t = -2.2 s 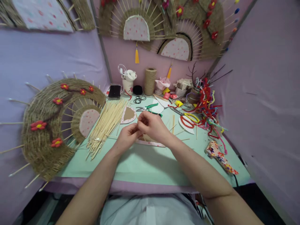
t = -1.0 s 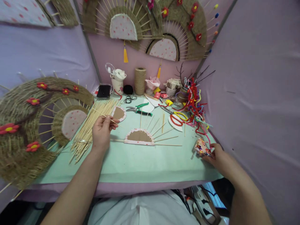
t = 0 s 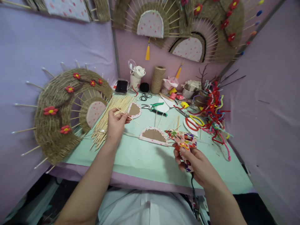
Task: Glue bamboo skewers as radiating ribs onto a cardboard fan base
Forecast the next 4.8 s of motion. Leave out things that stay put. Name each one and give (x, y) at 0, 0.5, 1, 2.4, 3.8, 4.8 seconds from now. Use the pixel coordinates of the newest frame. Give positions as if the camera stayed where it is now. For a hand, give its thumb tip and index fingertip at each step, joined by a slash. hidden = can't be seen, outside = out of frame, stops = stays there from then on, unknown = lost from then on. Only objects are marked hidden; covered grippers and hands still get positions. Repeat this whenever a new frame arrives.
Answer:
floral patterned hot glue gun: (184, 145) (160, 139) (162, 142) (168, 139) (166, 139) (152, 135)
bamboo skewer: (122, 113) (120, 117) (114, 119) (114, 116) hidden (112, 102)
cardboard semicircle with pink trim, no ribs: (134, 111) (134, 111) (134, 111) (134, 111) (134, 119) (129, 122)
left hand: (128, 112)/(120, 108) (126, 114)/(125, 113) (110, 112)/(111, 109) (116, 110)/(114, 110) (134, 126)/(133, 117) (115, 99)/(114, 98)
right hand: (178, 147)/(177, 155) (158, 145)/(162, 153) (157, 149)/(161, 158) (159, 145)/(162, 153) (159, 145)/(162, 154) (151, 141)/(158, 150)

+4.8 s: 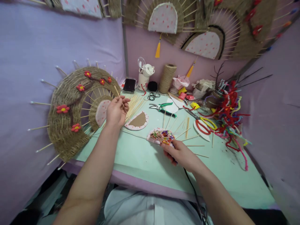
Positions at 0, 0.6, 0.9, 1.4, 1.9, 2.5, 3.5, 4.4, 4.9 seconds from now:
floral patterned hot glue gun: (164, 138) (164, 138) (161, 137) (159, 138) (157, 137) (156, 137) (156, 138) (195, 149) (238, 160)
bamboo skewer: (121, 101) (133, 110) (136, 115) (137, 117) (138, 117) (137, 119) (138, 119) (140, 123) (140, 126)
left hand: (124, 98)/(124, 97) (131, 104)/(123, 96) (134, 109)/(122, 95) (135, 111)/(128, 100) (135, 111)/(128, 101) (136, 114)/(129, 104) (136, 115)/(130, 105) (139, 118)/(133, 110) (139, 121)/(132, 112)
right hand: (160, 144)/(168, 154) (161, 142)/(168, 151) (159, 142)/(166, 151) (158, 143)/(167, 153) (157, 140)/(168, 148) (157, 142)/(166, 148) (157, 142)/(169, 150) (189, 155)/(200, 168) (230, 170)/(238, 180)

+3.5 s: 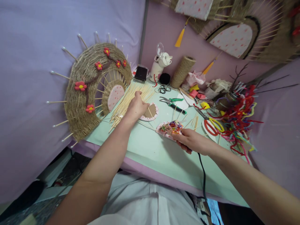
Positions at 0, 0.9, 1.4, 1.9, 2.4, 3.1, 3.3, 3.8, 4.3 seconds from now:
floral patterned hot glue gun: (172, 130) (209, 146) (245, 162) (237, 171) (240, 173) (246, 178) stops
bamboo skewer: (149, 109) (150, 114) (150, 117) (149, 117) (150, 118) (149, 119) (146, 114) (143, 111) (142, 113)
left hand: (148, 105)/(142, 93) (150, 109)/(145, 99) (149, 111)/(144, 101) (150, 112)/(141, 104) (149, 114)/(140, 106) (150, 112)/(138, 108) (144, 100)/(137, 98) (133, 92)/(133, 94) (135, 93)/(134, 95)
right hand: (169, 134)/(181, 143) (201, 151)/(209, 165) (235, 170)/(240, 180) (233, 175)/(237, 173) unknown

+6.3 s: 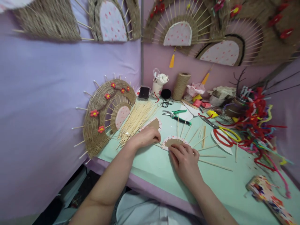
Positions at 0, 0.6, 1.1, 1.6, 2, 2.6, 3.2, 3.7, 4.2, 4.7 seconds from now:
bamboo skewer: (159, 143) (159, 142) (159, 142) (160, 142) (153, 137) (153, 137) (153, 137) (159, 140) stops
left hand: (158, 140)/(160, 143) (158, 140)/(160, 143) (157, 140)/(160, 143) (157, 140)/(160, 143) (182, 152)/(182, 152) (192, 177)/(186, 176) (194, 186)/(184, 184) (157, 136)/(159, 136) (157, 137)/(157, 141) (157, 137)/(157, 141)
right hand: (172, 150)/(169, 149) (172, 150)/(168, 148) (172, 151)/(169, 149) (172, 151)/(169, 148) (175, 152)/(172, 145) (180, 151)/(175, 149) (177, 149)/(174, 149) (175, 150)/(172, 149) stops

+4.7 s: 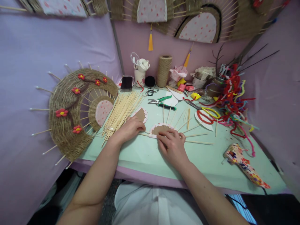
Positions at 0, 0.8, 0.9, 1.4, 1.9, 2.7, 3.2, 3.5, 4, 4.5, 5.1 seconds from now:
floral patterned hot glue gun: (243, 164) (243, 164) (243, 164) (243, 164) (243, 164) (243, 164) (243, 164) (243, 164) (240, 157) (279, 152) (166, 127)
bamboo skewer: hidden hidden hidden hidden hidden hidden (146, 123) (135, 121) (128, 116) (99, 112) (87, 111)
left hand: (143, 128)/(144, 132) (143, 128)/(144, 132) (143, 128)/(144, 133) (141, 118)/(143, 119) (140, 118)/(142, 119) (140, 119)/(143, 120) (149, 127)/(150, 121) (144, 123)/(146, 122) (133, 115)/(137, 116) (111, 110)/(120, 111) (95, 108)/(106, 111)
right hand: (160, 139)/(157, 138) (160, 139)/(156, 138) (160, 139)/(157, 138) (171, 132)/(168, 130) (192, 104)/(194, 103) (189, 100)/(192, 100) (154, 119)/(155, 120) (165, 133)/(161, 128) (238, 165)/(242, 154) (268, 163)/(244, 166) (166, 134)/(178, 141)

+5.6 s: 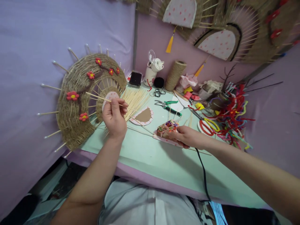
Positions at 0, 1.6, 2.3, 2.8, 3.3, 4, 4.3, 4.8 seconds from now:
floral patterned hot glue gun: (169, 129) (169, 130) (169, 131) (219, 142) (234, 166) (247, 174) stops
bamboo skewer: (106, 99) (107, 99) (108, 99) (124, 102) (147, 115) (149, 115) (152, 128) (151, 127)
left hand: (114, 97)/(123, 103) (115, 97)/(124, 104) (116, 98)/(124, 104) (129, 99)/(132, 102) (152, 111)/(147, 110) (150, 111)/(143, 108) (152, 121)/(156, 123) (149, 121)/(147, 124)
right hand: (166, 133)/(179, 141) (166, 133)/(181, 142) (167, 134)/(182, 143) (217, 150)/(218, 156) (234, 168)/(236, 166) (162, 130)/(158, 131) (164, 129)/(160, 132) (173, 136)/(170, 135)

